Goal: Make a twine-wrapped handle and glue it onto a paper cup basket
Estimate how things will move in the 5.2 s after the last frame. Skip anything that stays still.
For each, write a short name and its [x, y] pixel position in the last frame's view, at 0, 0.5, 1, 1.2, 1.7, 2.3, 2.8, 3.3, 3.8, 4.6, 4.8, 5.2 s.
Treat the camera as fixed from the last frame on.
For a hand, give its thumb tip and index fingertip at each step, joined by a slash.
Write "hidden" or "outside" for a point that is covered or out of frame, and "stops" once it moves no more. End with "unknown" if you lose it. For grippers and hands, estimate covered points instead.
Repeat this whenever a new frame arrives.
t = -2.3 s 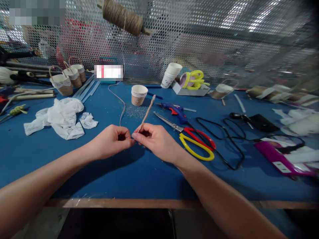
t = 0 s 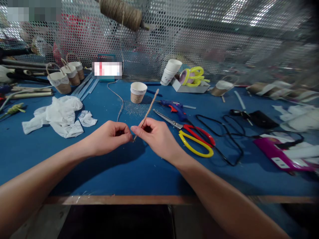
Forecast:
twine-wrapped stick handle: [146, 116] [148, 115] [148, 115] [149, 115] [146, 114] [145, 113] [150, 113] [151, 111] [148, 110] [147, 114] [148, 114] [150, 112]
right hand: [131, 128]/[140, 134] [131, 126]/[142, 133] [133, 125]/[144, 133] [132, 124]/[144, 133] [131, 127]/[142, 136] [133, 128]/[137, 131] [136, 123]/[142, 129] [136, 123]/[144, 130] [134, 125]/[142, 133] [134, 126]/[141, 131] [135, 124]/[141, 132] [136, 123]/[145, 131]

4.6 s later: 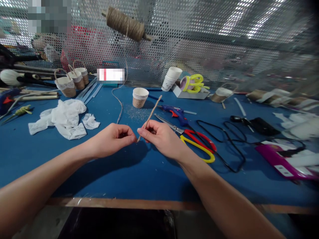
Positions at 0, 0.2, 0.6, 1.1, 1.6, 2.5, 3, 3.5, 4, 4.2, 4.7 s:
twine-wrapped stick handle: [149, 118] [150, 118] [152, 116] [149, 117] [138, 118] [135, 137] [135, 134] [135, 132] [131, 126] stops
left hand: [136, 138]/[132, 144] [136, 139]/[133, 144] [137, 142]/[133, 145] [138, 143]/[134, 147] [140, 145]/[144, 139] [131, 138]/[133, 139] [135, 135]/[134, 137] [136, 133]/[134, 135] [132, 128]/[130, 129] [131, 125]/[129, 126] [131, 126]/[128, 127]
right hand: [136, 130]/[143, 135] [137, 128]/[143, 135] [138, 127]/[146, 135] [136, 129]/[143, 134] [133, 142]/[136, 145] [139, 133]/[136, 133] [140, 134]/[140, 137] [140, 131]/[140, 135] [146, 129]/[144, 132] [175, 131]/[172, 129] [196, 148]/[187, 133]

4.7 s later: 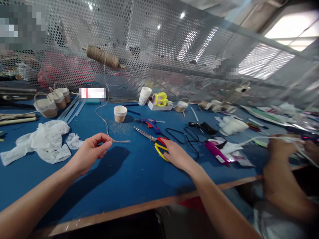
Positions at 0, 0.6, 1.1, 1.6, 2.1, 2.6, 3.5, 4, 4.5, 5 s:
twine-wrapped stick handle: [112, 141] [111, 139] [96, 157] [101, 159] [101, 160] [101, 161] [100, 156] [102, 155] [100, 153] [109, 136]
scissors with red and yellow handles: [156, 141] [155, 141] [142, 150] [126, 147] [122, 145] [122, 146] [143, 145] [142, 160] stops
blue hot glue gun: [151, 123] [151, 123] [151, 123] [151, 123] [151, 123] [151, 123] [151, 123] [150, 122] [150, 129] [143, 143]
left hand: [113, 142]/[111, 143] [113, 141]/[110, 142] [109, 130]/[104, 132] [108, 129]/[105, 132] [110, 130]/[107, 132] [110, 130]/[107, 132] [115, 137]/[111, 139] [117, 141]/[114, 142] [112, 137]/[110, 136] [111, 138]/[110, 137]
right hand: [167, 152]/[160, 140] [160, 151]/[159, 137] [141, 169]/[140, 148] [123, 159]/[126, 146] [120, 154]/[123, 146] [120, 154]/[123, 147] [148, 152]/[147, 142] [150, 125]/[152, 122] [141, 135]/[140, 137] [136, 150]/[135, 152]

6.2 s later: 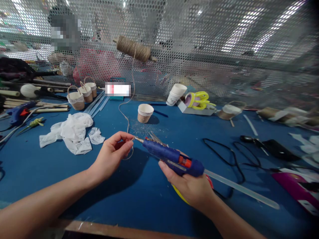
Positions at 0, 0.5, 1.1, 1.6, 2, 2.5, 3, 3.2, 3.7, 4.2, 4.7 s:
twine-wrapped stick handle: [131, 140] [131, 139] [131, 139] [120, 159] stops
blue hot glue gun: [174, 157] [176, 156] [177, 156] [178, 157] [178, 157] [178, 156] [180, 157] [180, 157] [179, 156] [181, 157] [177, 150]
right hand: [161, 164]/[160, 160] [163, 163]/[160, 159] [164, 160]/[160, 158] [163, 162]/[161, 158] [164, 162]/[162, 159] [165, 160]/[162, 159] [165, 161]/[161, 157] [165, 161]/[161, 158] [167, 160]/[163, 161] [165, 161]/[162, 161] [164, 158]/[164, 156]

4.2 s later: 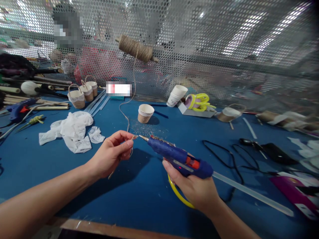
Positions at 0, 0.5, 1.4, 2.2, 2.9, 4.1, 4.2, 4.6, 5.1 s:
twine-wrapped stick handle: [120, 159] [120, 158] [132, 140] [131, 138] [120, 167] [138, 152] [138, 152] [140, 153] [140, 154]
blue hot glue gun: [180, 157] [176, 150] [176, 140] [178, 141] [188, 130] [181, 139] stops
left hand: [134, 141]/[133, 140] [134, 140]/[132, 140] [136, 141]/[134, 140] [133, 140]/[132, 139] [137, 148]/[136, 144] [140, 153]/[138, 154] [140, 153]/[138, 154] [142, 155]/[140, 156] [142, 155]/[142, 156]
right hand: [164, 161]/[161, 161] [164, 159]/[164, 157] [168, 151]/[172, 153] [176, 151]/[180, 154] [181, 133]/[184, 137] [162, 144]/[143, 146] [162, 145]/[143, 147] [162, 144]/[144, 148] [159, 147]/[142, 148]

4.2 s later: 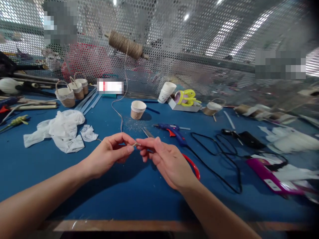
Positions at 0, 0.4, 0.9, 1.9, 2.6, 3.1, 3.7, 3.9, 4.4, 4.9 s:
twine-wrapped stick handle: [133, 146] [135, 147] [135, 147] [135, 148] [135, 148] [134, 148] [136, 152] [115, 153] stops
left hand: [135, 147]/[133, 148] [137, 148]/[135, 149] [137, 149]/[137, 149] [137, 149]/[132, 151] [136, 149]/[131, 150] [135, 150]/[129, 149] [136, 153]/[132, 154] [131, 150]/[133, 153] [134, 151]/[134, 149] [132, 150]/[132, 155]
right hand: [156, 137]/[138, 141] [156, 136]/[138, 142] [153, 139]/[137, 142] [154, 136]/[140, 146] [152, 137]/[139, 146] [151, 140]/[136, 144] [141, 148]/[137, 151] [139, 148]/[138, 154] [141, 148]/[140, 156] [140, 148]/[137, 151]

